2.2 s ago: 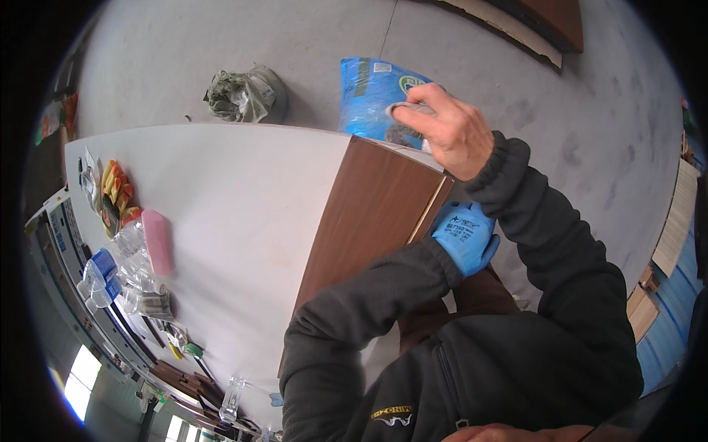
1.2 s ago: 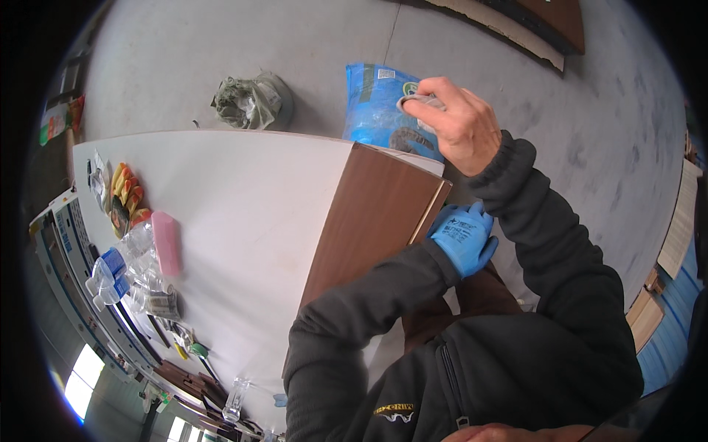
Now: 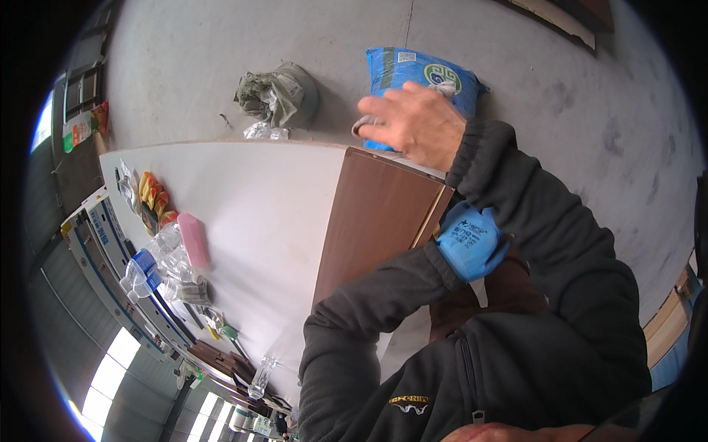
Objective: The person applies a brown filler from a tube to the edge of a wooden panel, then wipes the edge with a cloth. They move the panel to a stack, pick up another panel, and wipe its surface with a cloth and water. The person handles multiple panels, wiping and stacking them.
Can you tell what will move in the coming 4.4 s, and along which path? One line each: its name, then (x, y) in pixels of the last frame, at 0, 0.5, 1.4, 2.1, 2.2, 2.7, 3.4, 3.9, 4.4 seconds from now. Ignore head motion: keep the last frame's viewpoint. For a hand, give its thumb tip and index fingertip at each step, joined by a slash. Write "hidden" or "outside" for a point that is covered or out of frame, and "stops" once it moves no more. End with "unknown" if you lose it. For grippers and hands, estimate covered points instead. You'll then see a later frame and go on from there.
grey wiping cloth: (367, 125) (444, 92) (512, 163) (266, 283) (223, 313) (187, 291) (201, 285) stops
left hand: (496, 243)/(493, 231) (504, 235)/(500, 210) (487, 199)/(520, 169) (254, 327)/(243, 317) (217, 348)/(211, 341) (198, 318)/(191, 309) (345, 363)/(330, 366) (287, 383)/(285, 377) (375, 391)/(371, 387)
right hand: (388, 133)/(368, 128) (461, 84)/(440, 56) (566, 207)/(550, 197) (427, 334)/(392, 336) (408, 339)/(375, 339) (390, 344)/(370, 339) (401, 366)/(411, 358) (362, 395)/(355, 387) (385, 377)/(376, 380)

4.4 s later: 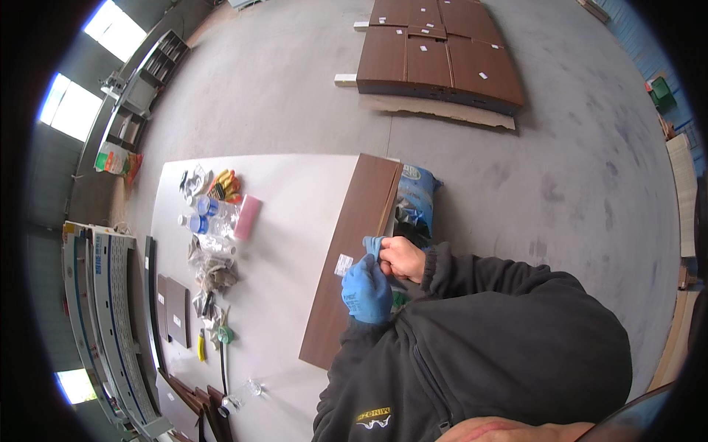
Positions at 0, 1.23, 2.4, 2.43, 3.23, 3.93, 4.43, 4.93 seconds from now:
long narrow brown wooden panel: (350, 252) (350, 252) (350, 252) (350, 252) (381, 220) (550, 155) (588, 134) (600, 116)
left hand: (374, 265)/(371, 257) (443, 200)/(440, 183) (361, 270)/(345, 276) (343, 293)/(333, 306) (303, 333)/(319, 336) (396, 207)/(406, 206) (470, 140)/(473, 144) (511, 95)/(513, 101)
right hand: (381, 257)/(374, 261) (416, 140)/(389, 151) (405, 154)/(412, 150) (403, 155)/(409, 150) (432, 110)/(434, 114) (640, 117)/(642, 114) (656, 106)/(659, 103) (652, 98)/(654, 97)

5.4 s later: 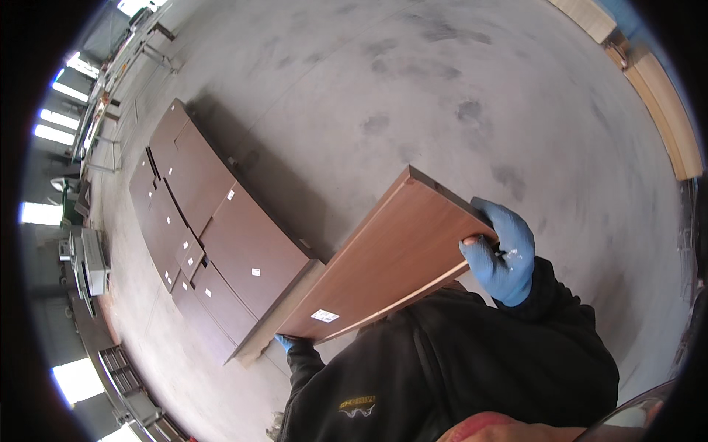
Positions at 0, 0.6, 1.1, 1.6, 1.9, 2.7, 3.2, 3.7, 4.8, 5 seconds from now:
long narrow brown wooden panel: (378, 267) (295, 132) (251, 72) (214, 59) (203, 47) (184, 47) (166, 53) (162, 63) (144, 108) (147, 118)
left hand: (276, 324)/(285, 313) (242, 241)/(253, 229) (212, 184)/(223, 174) (193, 157)/(202, 149) (176, 132)/(183, 127) (176, 108)/(181, 110) (160, 105)/(167, 107) (175, 84)/(184, 85) (146, 124)/(150, 128) (148, 135)/(152, 140)
right hand: (462, 241)/(471, 206) (292, 33)/(295, 19) (246, 2)/outside (202, 9)/(204, 8) (194, 4)/(196, 2) (170, 17)/(171, 17) (154, 28)/(154, 28) (149, 52)/(152, 53) (140, 98)/(144, 98) (143, 105)/(147, 105)

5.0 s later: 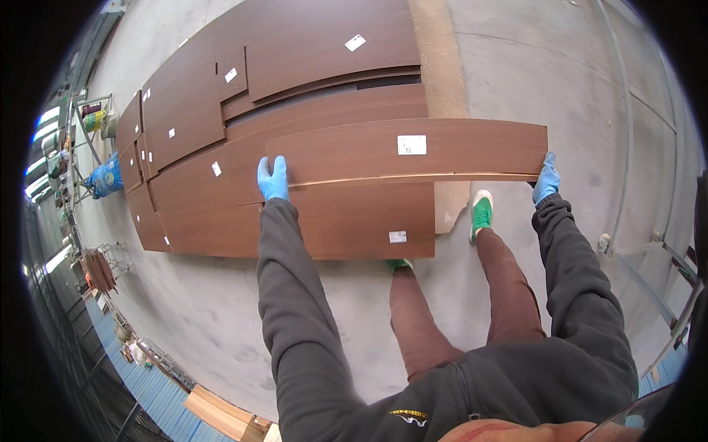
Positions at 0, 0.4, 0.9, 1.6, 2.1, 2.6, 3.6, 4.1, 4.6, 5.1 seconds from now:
long narrow brown wooden panel: (409, 151) (414, 100) (415, 88) (421, 89) (425, 94) (422, 116) (538, 345) (467, 423) (479, 435) (510, 424)
left hand: (279, 157)/(265, 158) (306, 103)/(291, 106) (318, 91)/(299, 93) (358, 141)/(333, 139) (361, 142)/(336, 139) (385, 122)/(393, 121) (563, 369)/(562, 340) outside outside/(371, 433) (394, 441)/(415, 417)
right hand: (550, 150)/(536, 155) (535, 106)/(524, 111) (530, 88)/(523, 97) (534, 90)/(527, 97) (538, 98)/(530, 104) (551, 148)/(539, 152) (611, 324)/(642, 258) (444, 427)/(473, 407) (476, 414)/(499, 397) (526, 397)/(544, 387)

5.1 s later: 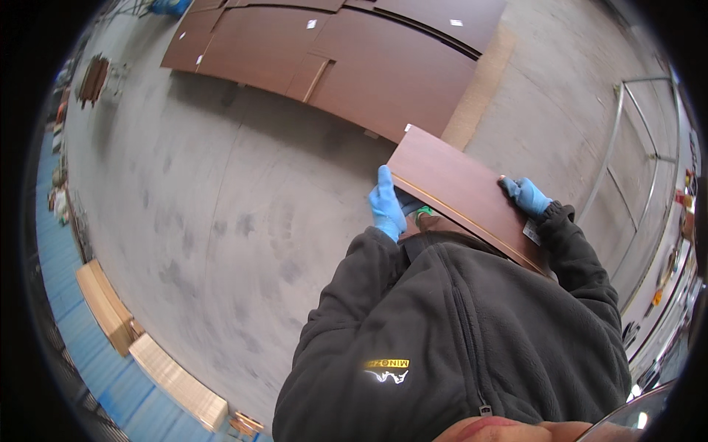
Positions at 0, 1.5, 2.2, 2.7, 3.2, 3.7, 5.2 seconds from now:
long narrow brown wooden panel: (487, 208) (613, 123) (625, 55) (615, 40) (588, 25) stops
left hand: (382, 166)/(401, 170) (569, 44)/(564, 52) (585, 1)/(587, 8) outside (516, 3)/(505, 4) (505, 15)/(492, 12) (503, 19)/(506, 30)
right hand: (500, 179)/(509, 201) (609, 106)/(608, 125) (621, 50)/(622, 64) (613, 30)/(619, 42) (587, 18)/(594, 26) (582, 23)/(590, 30) (579, 20)/(588, 26)

